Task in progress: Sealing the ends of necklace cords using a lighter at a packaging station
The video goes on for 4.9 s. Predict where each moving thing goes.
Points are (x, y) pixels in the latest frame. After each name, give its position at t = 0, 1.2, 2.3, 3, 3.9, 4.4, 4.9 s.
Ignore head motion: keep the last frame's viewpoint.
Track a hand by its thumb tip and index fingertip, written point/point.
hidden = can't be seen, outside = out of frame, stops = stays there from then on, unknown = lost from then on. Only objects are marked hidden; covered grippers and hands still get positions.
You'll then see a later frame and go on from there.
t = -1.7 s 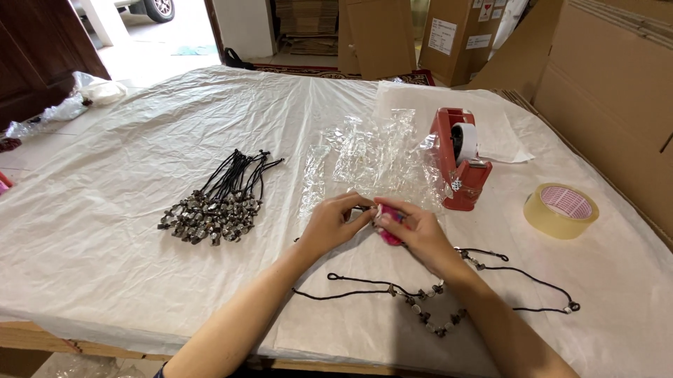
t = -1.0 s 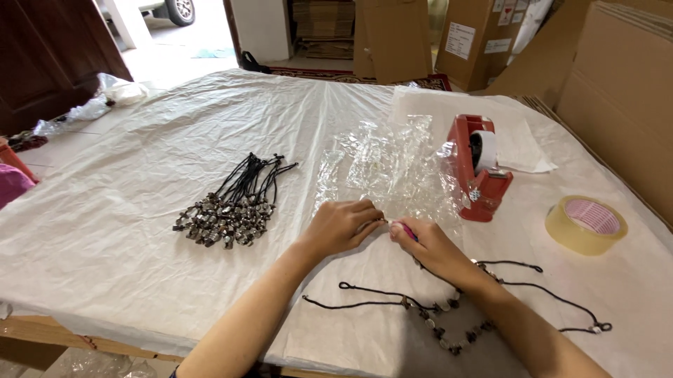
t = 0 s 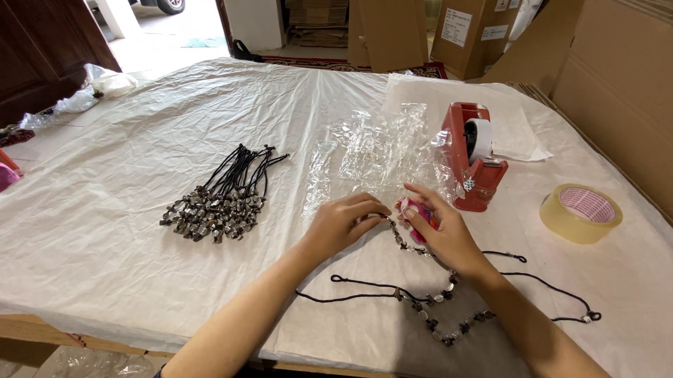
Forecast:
pink patterned cloth: (417, 219) (412, 227) (408, 231) (420, 231) (411, 229) (401, 226) (419, 221)
black cord necklace with silver beads: (407, 246) (414, 251) (399, 252) (408, 223) (391, 226) (390, 225) (400, 222)
right hand: (407, 216)/(404, 183) (397, 230)/(392, 214) (393, 230)/(388, 218) (414, 207)/(405, 209) (393, 236)/(389, 219) (397, 215)/(396, 239) (408, 205)/(403, 223)

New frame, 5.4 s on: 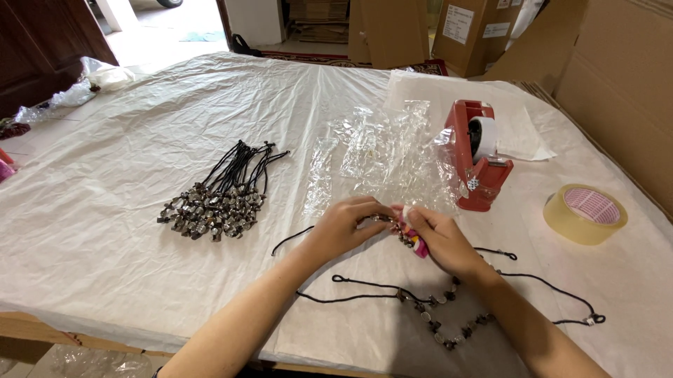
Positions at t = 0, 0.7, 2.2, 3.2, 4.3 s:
right hand: (406, 206)/(393, 218) (411, 207)/(404, 200) (409, 205)/(389, 202) (413, 200)/(403, 218) (396, 221)/(395, 199)

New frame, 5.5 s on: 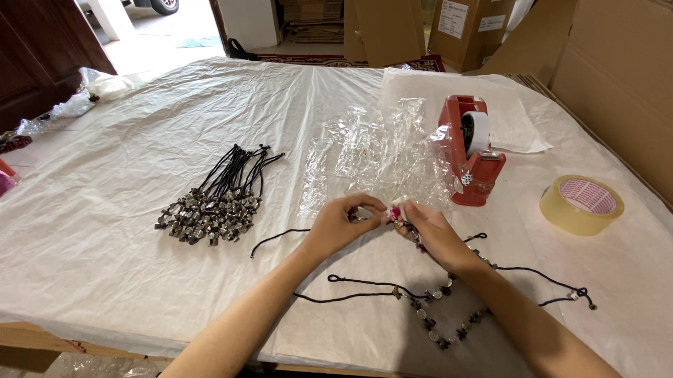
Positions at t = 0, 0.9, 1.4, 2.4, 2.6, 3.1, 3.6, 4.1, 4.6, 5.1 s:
pink patterned cloth: (397, 215) (408, 207) (409, 222) (424, 232) (419, 231) (411, 225) (403, 233) (411, 226) (423, 232) (422, 234)
black cord necklace with silver beads: (387, 219) (399, 223) (382, 217) (382, 213) (385, 217) (374, 215) (379, 225) (381, 216) (368, 207) (370, 225)
left hand: (383, 221)/(385, 210) (392, 228)/(394, 222) (381, 221)/(380, 215) (382, 219)/(385, 206) (385, 221)/(384, 213) (382, 221)/(382, 211) (382, 225)/(376, 225) (380, 215)/(374, 214) (360, 206)/(355, 203) (382, 242)/(382, 220)
right hand: (408, 200)/(401, 225) (414, 197)/(404, 210) (393, 225)/(388, 212) (409, 203)/(401, 211) (401, 212)/(394, 216) (411, 205)/(397, 207) (391, 236)/(391, 240) (391, 223)/(396, 239) (404, 210)/(400, 232) (401, 206)/(393, 222)

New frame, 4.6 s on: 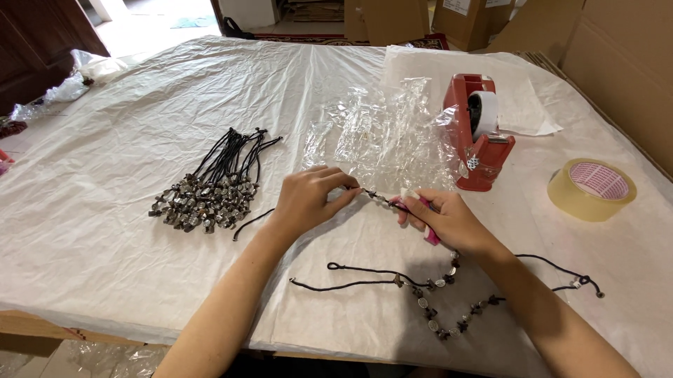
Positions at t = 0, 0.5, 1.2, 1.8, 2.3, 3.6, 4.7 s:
pink patterned cloth: (426, 218) (424, 220) (392, 219) (397, 217) (415, 200) (428, 201) (404, 208)
black cord necklace with silver beads: (368, 193) (370, 211) (370, 218) (378, 211) (373, 205) (369, 202) (364, 205)
left hand: (359, 192)/(354, 189) (383, 229)/(382, 206) (379, 227)/(379, 221) (379, 213)/(376, 214) (381, 212)/(379, 204) (373, 208)/(371, 199) (383, 207)/(383, 203)
right hand: (406, 195)/(401, 219) (402, 192)/(394, 208) (381, 228)/(375, 201) (391, 211)/(403, 232) (412, 198)/(395, 184) (407, 197)/(402, 192) (387, 218)/(386, 196)

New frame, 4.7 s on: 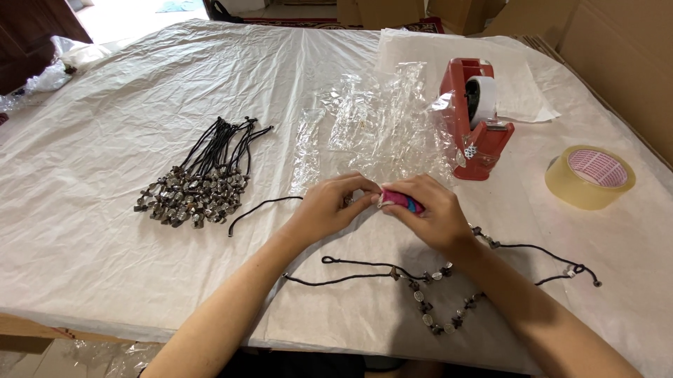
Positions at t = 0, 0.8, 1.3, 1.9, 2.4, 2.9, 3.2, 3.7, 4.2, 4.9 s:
pink patterned cloth: (400, 201) (419, 180) (426, 177) (500, 144) (529, 189) stops
black cord necklace with silver beads: (357, 196) (325, 167) (324, 164) (316, 157) (323, 167) (345, 188) (369, 206) (373, 207) (380, 207) (375, 203)
left hand: (377, 199)/(377, 194) (335, 170)/(333, 167) (334, 165)/(331, 163) (328, 157)/(325, 153) (342, 167)/(341, 162) (333, 175)/(332, 167) (277, 196)/(278, 191) (264, 229)/(266, 215) (301, 165)/(316, 162) (382, 197)/(379, 176)
right hand: (382, 209)/(381, 187) (414, 182)/(410, 173) (423, 171)/(420, 171) (516, 132)/(511, 119) (417, 185)/(422, 173) (479, 146)/(478, 142) (523, 139)/(522, 133) (521, 137)/(528, 132) (491, 138)/(496, 127) (386, 199)/(390, 179)

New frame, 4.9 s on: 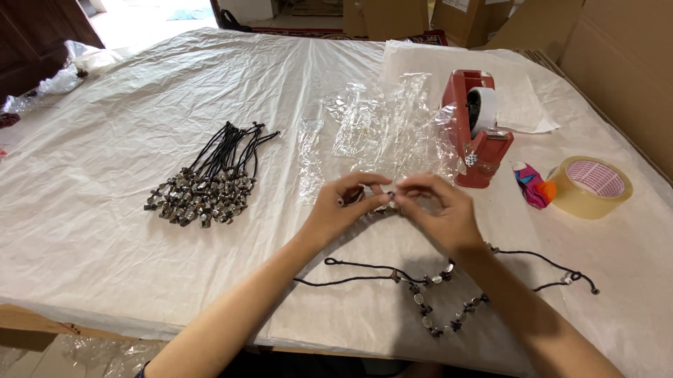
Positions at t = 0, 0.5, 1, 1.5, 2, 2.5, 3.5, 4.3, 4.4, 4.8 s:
black cord necklace with silver beads: (381, 209) (370, 213) (355, 212) (332, 209) (337, 210) (348, 213) (365, 220) (377, 222) (362, 222) (357, 233)
left hand: (387, 203)/(385, 183) (381, 189)/(381, 183) (332, 151)/(330, 148) (315, 142)/(312, 139) (332, 152)/(329, 147) (346, 164)/(340, 159) (328, 157)/(355, 163) (369, 187)/(371, 198) (368, 201)/(368, 195) (373, 231)/(381, 211)
right hand: (391, 205)/(395, 186) (384, 204)/(384, 196) (400, 209)/(397, 200) (393, 218)/(387, 204) (371, 225)/(369, 221) (385, 216)/(386, 208) (402, 197)/(403, 187) (387, 218)/(386, 211) (365, 232)/(363, 230) (361, 234)/(360, 239)

